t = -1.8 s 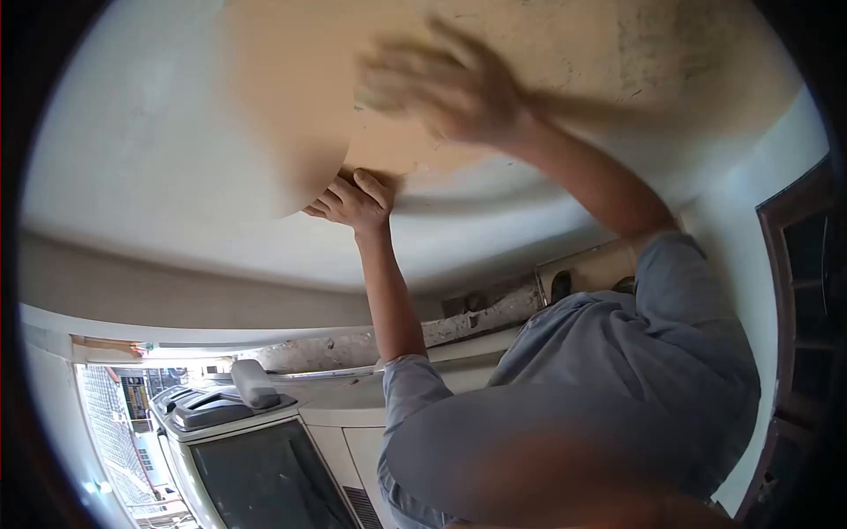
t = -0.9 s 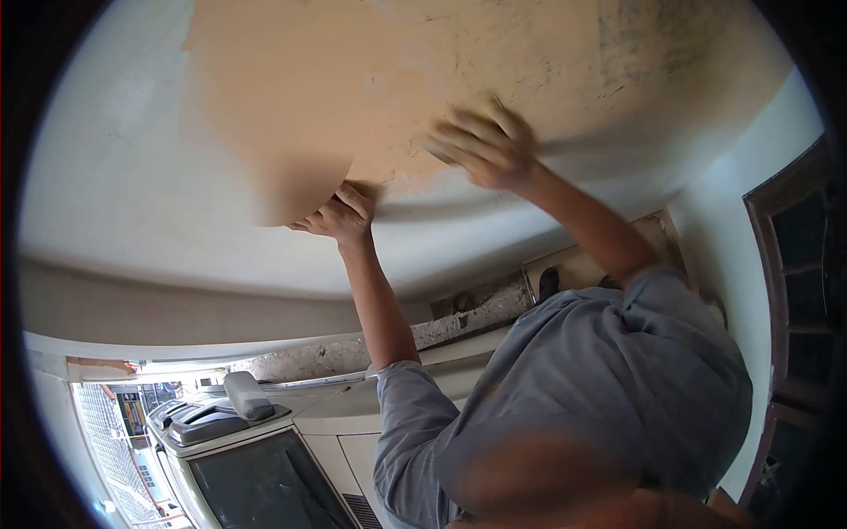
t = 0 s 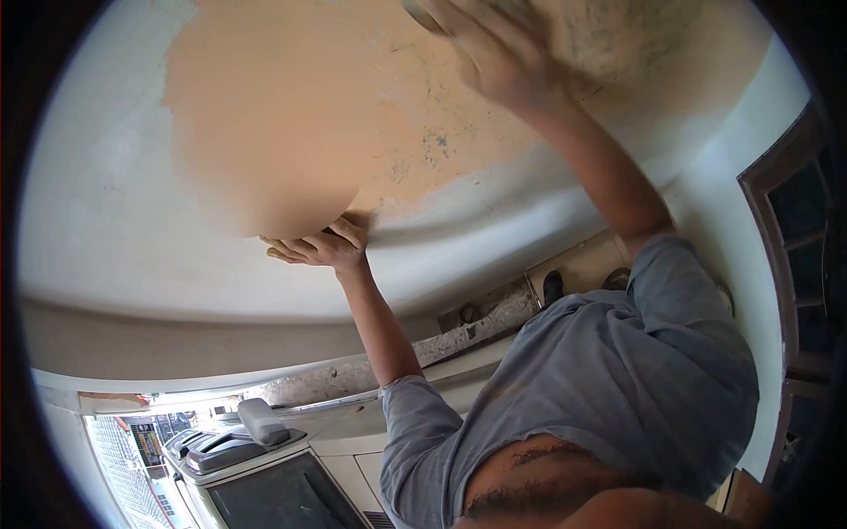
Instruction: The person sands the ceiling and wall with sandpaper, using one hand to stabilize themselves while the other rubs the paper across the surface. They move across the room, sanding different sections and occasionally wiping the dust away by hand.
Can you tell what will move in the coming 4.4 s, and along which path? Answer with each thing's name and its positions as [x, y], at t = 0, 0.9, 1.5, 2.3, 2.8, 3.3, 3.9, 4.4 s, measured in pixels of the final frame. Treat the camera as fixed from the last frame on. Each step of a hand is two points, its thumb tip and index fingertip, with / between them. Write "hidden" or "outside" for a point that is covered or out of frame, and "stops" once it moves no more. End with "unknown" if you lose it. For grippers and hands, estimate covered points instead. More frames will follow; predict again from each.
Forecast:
folded piece of sandpaper: [430, 13] [470, 125] [448, 153] [293, 130] [381, 189] [478, 150] [502, 140] [399, 22]
left hand: [328, 213]/[276, 214] [327, 217]/[276, 217] [326, 216]/[277, 215] [323, 219]/[280, 211] [310, 224]/[276, 222] stops
right hand: [446, 29]/[424, 10] [454, 145]/[434, 139] [430, 175]/[411, 171] [294, 163]/[257, 163] [376, 215]/[360, 210] [457, 176]/[440, 170] [481, 161]/[470, 149] [390, 66]/[342, 50]

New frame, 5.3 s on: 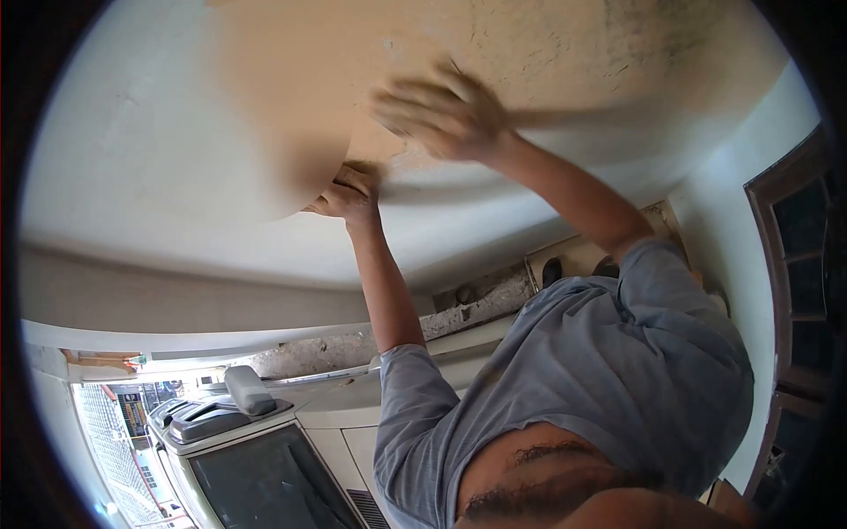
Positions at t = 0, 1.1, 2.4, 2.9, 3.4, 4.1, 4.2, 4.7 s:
folded piece of sandpaper: [413, 99] [502, 134] [524, 112] [587, 9] outside outside [672, 63] hidden
left hand: [327, 164]/[291, 155] [323, 173]/[291, 160] [324, 171]/[293, 158] [327, 173]/[296, 158] [357, 140]/[304, 130] [385, 116]/[323, 105] [384, 118]/[324, 106] [440, 106]/[385, 80]
right hand: [403, 120]/[382, 110] [483, 146]/[470, 139] [500, 118]/[485, 113] [581, 30]/[556, 11] unknown

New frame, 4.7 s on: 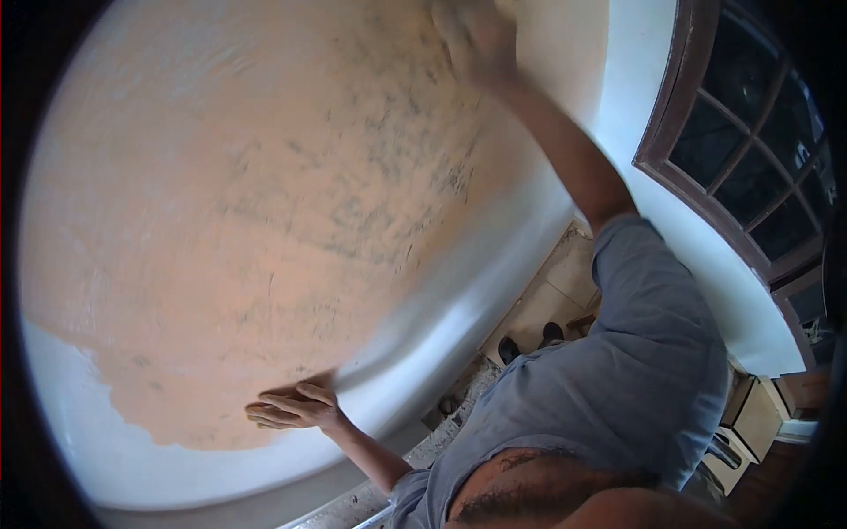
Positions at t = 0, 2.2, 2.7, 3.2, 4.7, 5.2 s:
folded piece of sandpaper: [461, 16] [463, 83] [441, 200] [295, 196] [413, 239] [467, 198]
left hand: [298, 386]/[258, 397] [341, 343]/[302, 351] [338, 344]/[303, 348] [335, 345]/[307, 339] [339, 334]/[310, 326] [377, 284]/[342, 275]
right hand: [441, 29]/[430, 8] [456, 124]/[436, 110] [423, 214]/[408, 199] [279, 219]/[251, 203] [413, 253]/[396, 254] [465, 203]/[450, 203]

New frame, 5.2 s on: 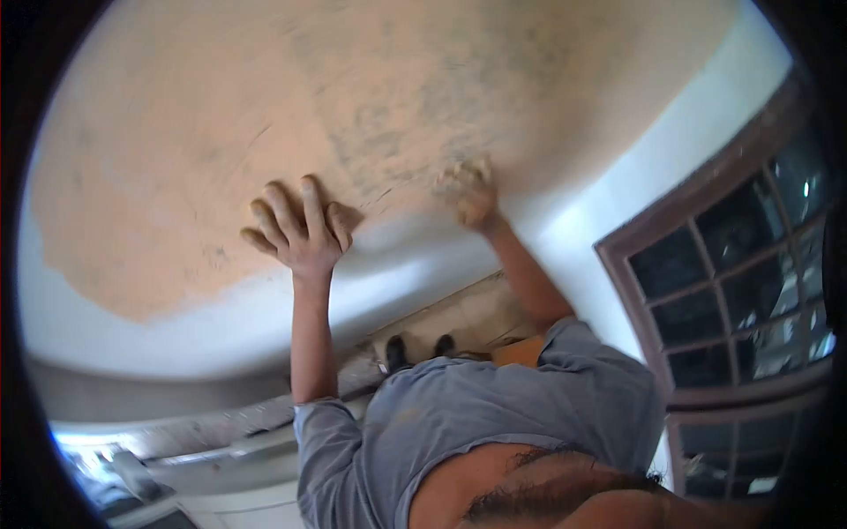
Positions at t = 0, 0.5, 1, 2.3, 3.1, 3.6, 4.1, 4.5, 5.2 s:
folded piece of sandpaper: [461, 179] [533, 163] [621, 81] [600, 69] [529, 130] [496, 90] outside [431, 55] outside
left hand: [337, 205]/[309, 175] [406, 180]/[379, 150] [404, 184]/[378, 154] unknown
right hand: [457, 182]/[442, 174] [520, 168]/[510, 153] [607, 90]/[609, 69] [588, 77]/[586, 58] [502, 146]/[498, 130] [478, 110]/[469, 75] outside [412, 80]/[392, 35] [244, 28]/outside

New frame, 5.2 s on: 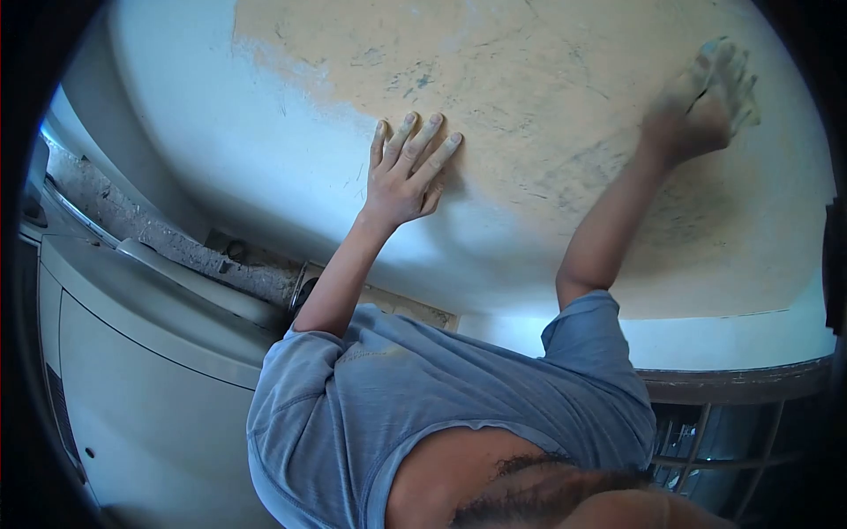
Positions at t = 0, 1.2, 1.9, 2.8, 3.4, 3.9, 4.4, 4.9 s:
folded piece of sandpaper: [723, 82] [423, 276] [417, 306] [427, 345] [456, 345] [469, 309] [482, 344] [498, 357]
left hand: [433, 169]/[456, 139] [512, 178]/[524, 157] [616, 219]/[631, 211] [566, 238]/[575, 225] [617, 270]/[630, 260] [736, 267]/[754, 271] [759, 307]/[775, 306] [670, 324]/[688, 322]
right hand: [686, 68]/[702, 37] [422, 278]/[415, 267] [417, 313]/[408, 302] [428, 351]/[423, 343] [455, 346]/[450, 345] [467, 312]/[462, 310] [479, 350]/[475, 348] [498, 357]/[496, 354]

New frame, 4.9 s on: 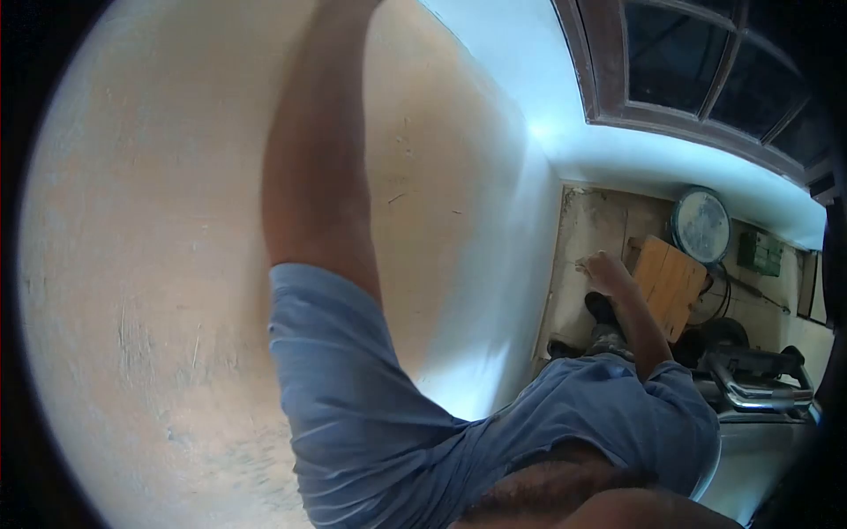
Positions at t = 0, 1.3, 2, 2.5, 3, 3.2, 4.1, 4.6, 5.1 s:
folded piece of sandpaper: [585, 266] [596, 261] [539, 313] [541, 308] [523, 348] [523, 351] [517, 388] [411, 370] [131, 345]
left hand: outside [456, 127]/[517, 100] unknown
right hand: [584, 270]/[582, 268] [604, 269]/[603, 268] [542, 316]/[538, 313] [542, 317]/[539, 312] [523, 355]/[521, 350] [523, 357]/[521, 356] [516, 395]/[516, 389] [435, 381]/[423, 379] [156, 364]/[119, 340]

